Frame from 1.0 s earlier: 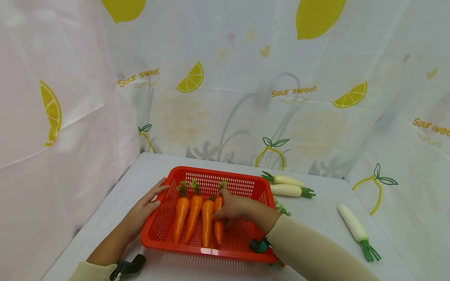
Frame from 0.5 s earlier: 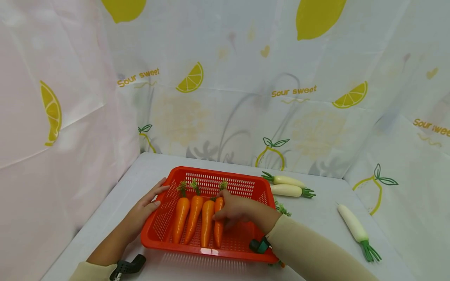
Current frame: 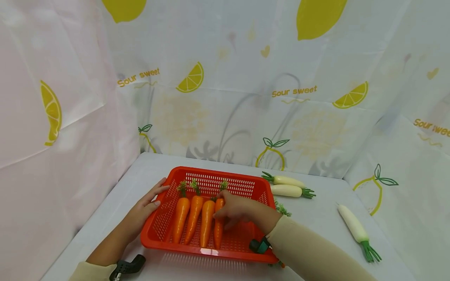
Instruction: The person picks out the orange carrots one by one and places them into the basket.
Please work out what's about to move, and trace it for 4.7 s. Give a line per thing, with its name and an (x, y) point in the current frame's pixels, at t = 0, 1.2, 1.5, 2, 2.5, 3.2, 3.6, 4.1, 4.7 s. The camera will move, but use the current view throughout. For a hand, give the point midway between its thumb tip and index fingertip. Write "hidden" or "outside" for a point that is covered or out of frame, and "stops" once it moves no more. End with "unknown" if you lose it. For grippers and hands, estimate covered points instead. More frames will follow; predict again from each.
right hand: (211, 209) (213, 207) (214, 205) (220, 196) (227, 197) (246, 199) (261, 197) (273, 198) (280, 207)

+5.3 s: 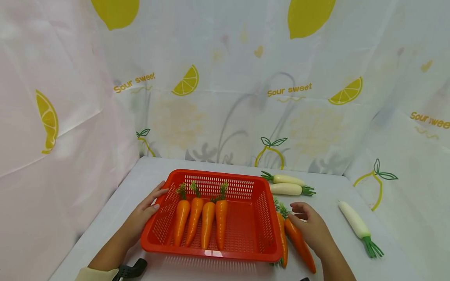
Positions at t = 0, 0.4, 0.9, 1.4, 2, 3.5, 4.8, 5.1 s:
right hand: (285, 211) (289, 214) (287, 218) (285, 223) (283, 227) (285, 227) (287, 222) (288, 219)

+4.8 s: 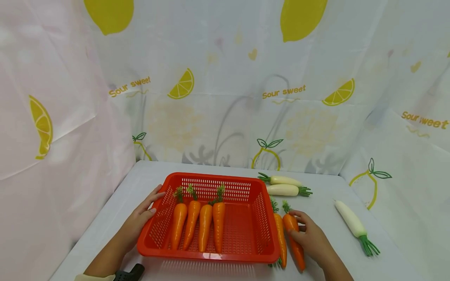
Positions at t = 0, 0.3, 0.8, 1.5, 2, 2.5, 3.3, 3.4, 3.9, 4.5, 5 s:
orange carrot: (295, 240) (295, 237) (294, 235) (291, 231) (288, 227) (286, 221) (274, 214) (272, 213) (264, 211) (251, 207) (245, 206)
right hand: (285, 223) (286, 220) (285, 217) (283, 212) (281, 208) (278, 201) (267, 195) (265, 195) (256, 191) (242, 189) (235, 188)

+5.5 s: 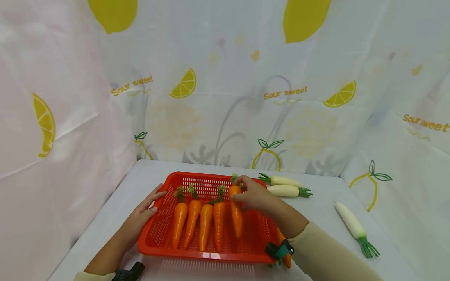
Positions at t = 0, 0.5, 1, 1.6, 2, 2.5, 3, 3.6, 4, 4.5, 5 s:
orange carrot: (236, 209) (232, 212) (231, 216) (230, 222) (230, 224) stops
right hand: (228, 193) (223, 195) (222, 201) (222, 207) (222, 209) (222, 212) (222, 213) (222, 214) (221, 209) (227, 199) (238, 201)

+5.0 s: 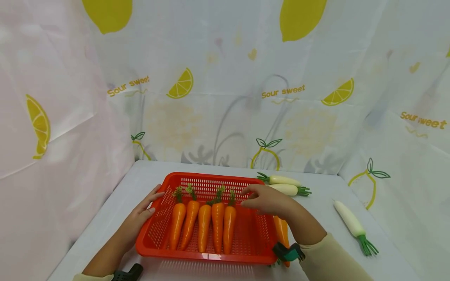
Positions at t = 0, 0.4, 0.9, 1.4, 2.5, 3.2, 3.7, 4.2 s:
right hand: (236, 201) (249, 196) (263, 195) (272, 205) (273, 219) stops

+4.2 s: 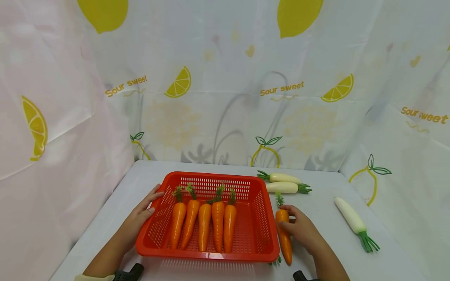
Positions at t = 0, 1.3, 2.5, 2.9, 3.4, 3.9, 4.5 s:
orange carrot: (284, 235) (284, 232) (269, 212) (261, 207) (254, 209) (249, 213) (247, 221)
right hand: (276, 216) (276, 212) (262, 191) (253, 189) (245, 192) (239, 198) (237, 207)

